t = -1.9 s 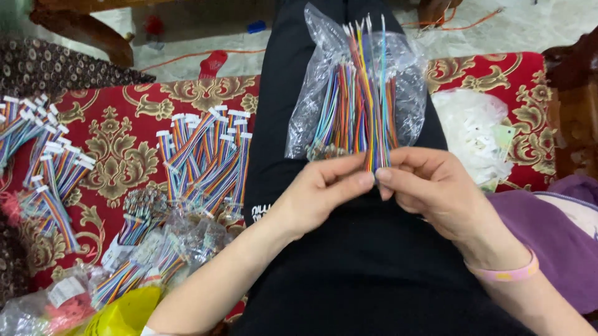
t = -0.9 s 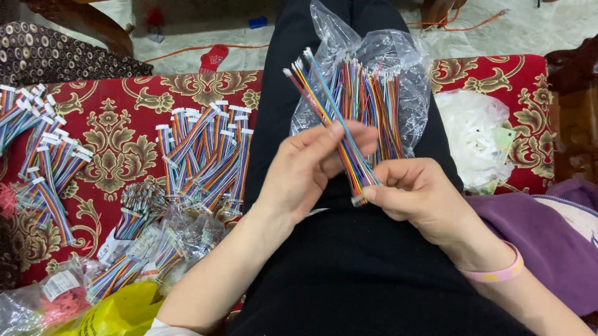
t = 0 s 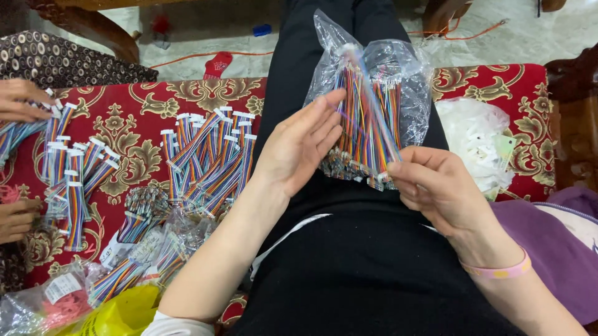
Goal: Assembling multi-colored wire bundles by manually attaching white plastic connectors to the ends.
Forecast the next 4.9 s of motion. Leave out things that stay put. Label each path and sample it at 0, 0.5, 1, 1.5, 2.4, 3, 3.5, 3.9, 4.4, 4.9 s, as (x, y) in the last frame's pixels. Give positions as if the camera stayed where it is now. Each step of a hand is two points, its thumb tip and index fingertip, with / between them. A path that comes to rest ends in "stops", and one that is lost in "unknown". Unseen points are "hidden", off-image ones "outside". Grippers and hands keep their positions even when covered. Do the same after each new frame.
multi-colored wire bundle: (371, 117) (361, 118) (358, 92) (326, 109) (347, 96) (329, 117) (316, 135) (322, 197) (321, 206) (320, 209)
left hand: (323, 103)/(340, 93) (313, 87)/(322, 74) (318, 130)/(305, 83) (354, 124)/(352, 150) (363, 157)/(382, 158) (352, 147)/(365, 149) (300, 82)/(319, 72) (369, 163)/(357, 186) (361, 173)/(343, 189) (361, 176)/(360, 186)
right hand: (389, 168)/(399, 177) (382, 173)/(379, 179) (375, 169)/(369, 175) (359, 173)/(366, 187) (361, 167)/(374, 186) (352, 182)/(367, 196) (343, 196)/(356, 209) (366, 139)/(353, 142) (360, 144)/(360, 163) (362, 143)/(349, 159)

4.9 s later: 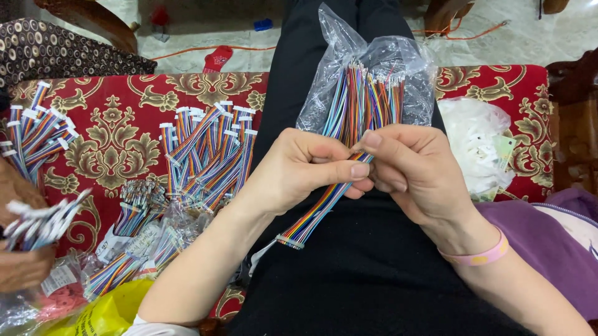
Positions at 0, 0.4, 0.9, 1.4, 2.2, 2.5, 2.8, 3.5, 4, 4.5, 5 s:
multi-colored wire bundle: (324, 203) (320, 205) (318, 204) (317, 204) (317, 206) (309, 184) (301, 181) (297, 200) (296, 208) (291, 204) (288, 204)
white plastic connector: hidden hidden hidden hidden hidden (377, 158) (361, 150) (351, 171) (354, 184) stops
left hand: (367, 170)/(365, 180) (366, 169)/(371, 177) (359, 170)/(363, 177) (357, 169)/(362, 177) (360, 169)/(365, 178) (336, 146)/(347, 148) (337, 147)/(347, 151) (340, 184)/(345, 190) (344, 199)/(346, 205) (340, 196)/(339, 203) (339, 196)/(337, 205)
right hand: (368, 137)/(354, 153) (369, 136)/(353, 145) (368, 134)/(395, 173) (366, 136)/(389, 173) (362, 138)/(388, 188) (382, 139)/(361, 115) (362, 151)/(347, 126) (353, 178)/(343, 147) (356, 183)/(344, 175) (360, 183)/(348, 176) (361, 183)/(350, 178)

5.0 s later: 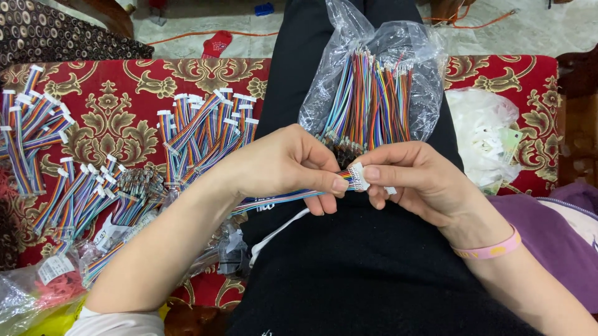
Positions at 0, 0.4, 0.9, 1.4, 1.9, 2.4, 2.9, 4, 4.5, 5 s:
multi-colored wire bundle: (292, 196) (290, 188) (294, 171) (355, 140) (342, 131) (337, 130) (276, 136) (348, 139) hidden hidden
white plastic connector: (359, 176) (356, 163) (362, 142) (369, 136) (374, 127) (374, 123) (376, 122) (361, 130) hidden hidden
left hand: (345, 188)/(342, 198) (347, 175)/(338, 184) (357, 155)/(342, 168) (356, 146)/(341, 164) (358, 139)/(335, 148) (364, 142)/(352, 136) (360, 129)/(361, 131) (347, 133)/(328, 145) (286, 110)/(282, 97) (335, 127)/(338, 129)
right hand: (367, 176)/(356, 170) (359, 162)/(355, 158) (361, 144)/(358, 141) (367, 137)/(365, 134) (375, 128)/(375, 124) (377, 122)/(374, 118) (377, 120)/(374, 119) (362, 130)/(358, 127) (403, 116)/(410, 141) (358, 159)/(369, 138)

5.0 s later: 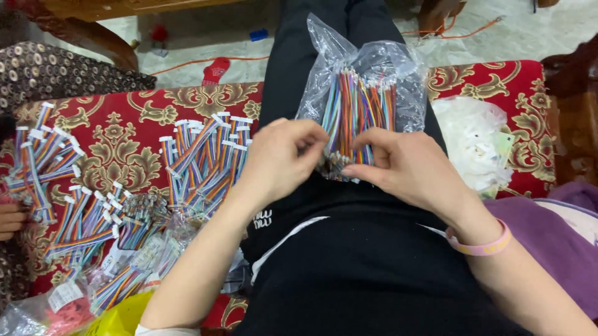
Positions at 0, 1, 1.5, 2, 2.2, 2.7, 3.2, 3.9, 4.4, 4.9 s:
multi-colored wire bundle: hidden (354, 124) (307, 93) (316, 95) (316, 93) (301, 121) (319, 183) (318, 192) (319, 193) (314, 177)
left hand: (321, 145)/(324, 146) (329, 141)/(344, 123) (344, 126)/(306, 149) (341, 123)/(348, 118) (343, 131)/(358, 131) (291, 71)/(314, 66) (359, 157)/(359, 167) (353, 161)/(353, 172) (357, 162)/(357, 174) (346, 143)/(353, 150)
right hand: (345, 173)/(355, 153) (346, 166)/(348, 177) (344, 171)/(351, 203) (344, 174)/(352, 187) (349, 167)/(365, 188) (337, 191)/(321, 188) (362, 121)/(380, 167) (353, 126)/(345, 143) (361, 126)/(347, 148) (369, 120)/(345, 104)

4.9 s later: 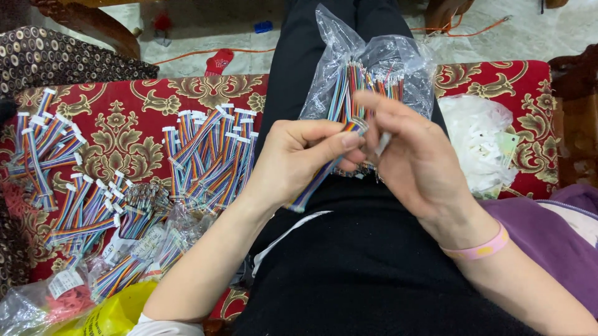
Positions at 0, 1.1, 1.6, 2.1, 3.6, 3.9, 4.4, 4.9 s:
multi-colored wire bundle: (322, 171) (294, 191) (292, 191) (291, 187) (316, 174) (337, 163) (337, 170) (329, 161)
white plastic connector: (382, 143) (355, 162) (355, 165) (355, 161) (353, 162) (350, 158) (350, 164) (358, 157)
left hand: (356, 137)/(363, 145) (341, 178)/(341, 187) (339, 180)/(336, 193) (343, 173)/(340, 181) (343, 171)/(338, 185) (345, 164)/(322, 186) (339, 170)/(328, 197) (345, 169)/(325, 175)
right hand: (381, 115)/(356, 99) (366, 163)/(350, 150) (367, 164)/(354, 152) (365, 163)/(351, 149) (359, 165)/(356, 158) (354, 162)/(351, 155) (348, 168)/(349, 165) (360, 160)/(357, 153)

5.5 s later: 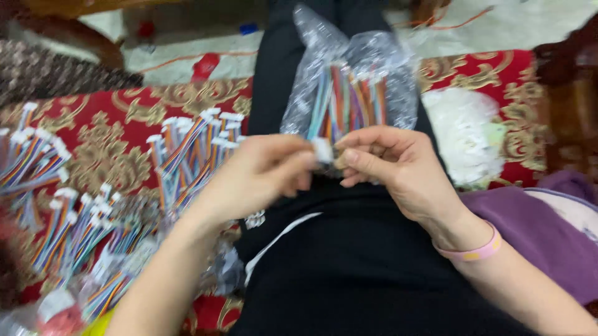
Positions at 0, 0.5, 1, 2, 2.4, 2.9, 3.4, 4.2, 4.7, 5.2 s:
multi-colored wire bundle: hidden hidden hidden (364, 98) (335, 73) (315, 98) (290, 130) (305, 195) stops
handful of white plastic connectors: hidden hidden hidden (365, 173) (369, 162) (364, 169) (365, 181) (395, 140) (393, 143) (384, 162)
left hand: (314, 158)/(317, 172) (229, 136)/(227, 119) (334, 153)/(328, 128) (333, 148)/(333, 114) (340, 161)/(354, 141) (338, 159)/(351, 145) (275, 73)/(297, 64) (344, 164)/(342, 176) (343, 167)/(351, 173) (337, 158)/(349, 163)
right hand: (346, 157)/(338, 146) (442, 141)/(459, 115) (455, 122)/(452, 121) (346, 141)/(353, 174) (332, 163)/(380, 186) (335, 178)/(372, 193) (334, 198)/(317, 178) (347, 130)/(340, 147) (349, 134)/(344, 149) (366, 117)/(335, 136)

